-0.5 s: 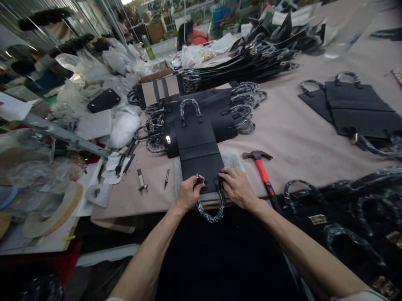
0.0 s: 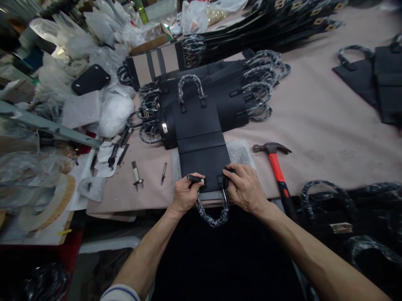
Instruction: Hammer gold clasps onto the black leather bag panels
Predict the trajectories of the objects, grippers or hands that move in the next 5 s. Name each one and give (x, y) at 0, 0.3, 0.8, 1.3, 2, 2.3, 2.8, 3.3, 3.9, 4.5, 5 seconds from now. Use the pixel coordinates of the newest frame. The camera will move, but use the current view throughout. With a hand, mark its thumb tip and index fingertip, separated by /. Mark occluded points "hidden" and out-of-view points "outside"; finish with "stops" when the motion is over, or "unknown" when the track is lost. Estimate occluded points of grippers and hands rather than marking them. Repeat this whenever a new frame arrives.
red-handled claw hammer: (278, 171) (278, 171) (278, 171) (278, 171) (276, 169) (278, 174) (237, 186) (281, 158) (277, 165) (278, 170) (278, 170)
flat metal chisel: (195, 178) (189, 178) (197, 179) (200, 177) (206, 175) (208, 173) (208, 174) (209, 171) (208, 175) (175, 155) (154, 164)
left hand: (202, 183)/(204, 179) (199, 181)/(201, 177) (204, 181)/(206, 177) (206, 180)/(210, 177) (208, 181)/(211, 177) (208, 181)/(212, 177) (209, 181)/(211, 178) (209, 181)/(212, 177) (212, 184)/(211, 178) (180, 160)/(182, 157) (161, 172)/(160, 172)
right hand: (231, 182)/(222, 172) (231, 182)/(221, 172) (230, 182)/(222, 172) (230, 182)/(222, 172) (275, 179)/(278, 171) (271, 181)/(273, 177) (247, 196)/(258, 202) (252, 194)/(258, 199) (270, 167)/(271, 167) (219, 184)/(212, 173) (219, 184)/(212, 172)

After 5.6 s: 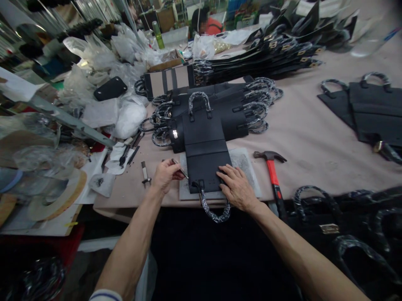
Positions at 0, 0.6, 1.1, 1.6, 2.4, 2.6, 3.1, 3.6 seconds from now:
red-handled claw hammer: (273, 175) (273, 175) (273, 175) (273, 175) (276, 178) (275, 155) (257, 174) (250, 176)
thin metal hole punch: (182, 171) (204, 172) (206, 172) (208, 175) (210, 177) stops
left hand: (183, 166)/(181, 166) (206, 170)/(205, 171) (207, 171)/(206, 172) (210, 176)/(212, 177) (211, 179)/(214, 180) stops

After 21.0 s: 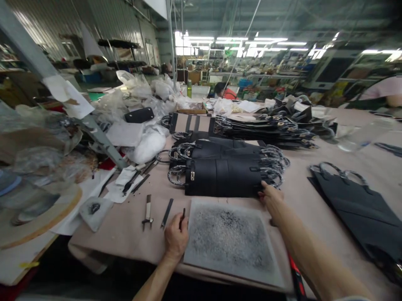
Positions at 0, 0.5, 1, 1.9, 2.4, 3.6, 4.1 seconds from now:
black leather bag panel with handles: hidden hidden (296, 191) (230, 194) stops
thin metal hole punch: (183, 217) (184, 215) (184, 215) (183, 212) (182, 212) (192, 219) hidden
two-pronged metal punch: (148, 212) (148, 212) (148, 212) (148, 212) (148, 212) (177, 201) (199, 210)
left hand: (185, 217)/(185, 215) (185, 218)/(186, 215) (185, 217)/(185, 214) (186, 217)/(185, 213) (186, 214)/(185, 215) (182, 204)/(179, 205) (208, 219)/(204, 213)

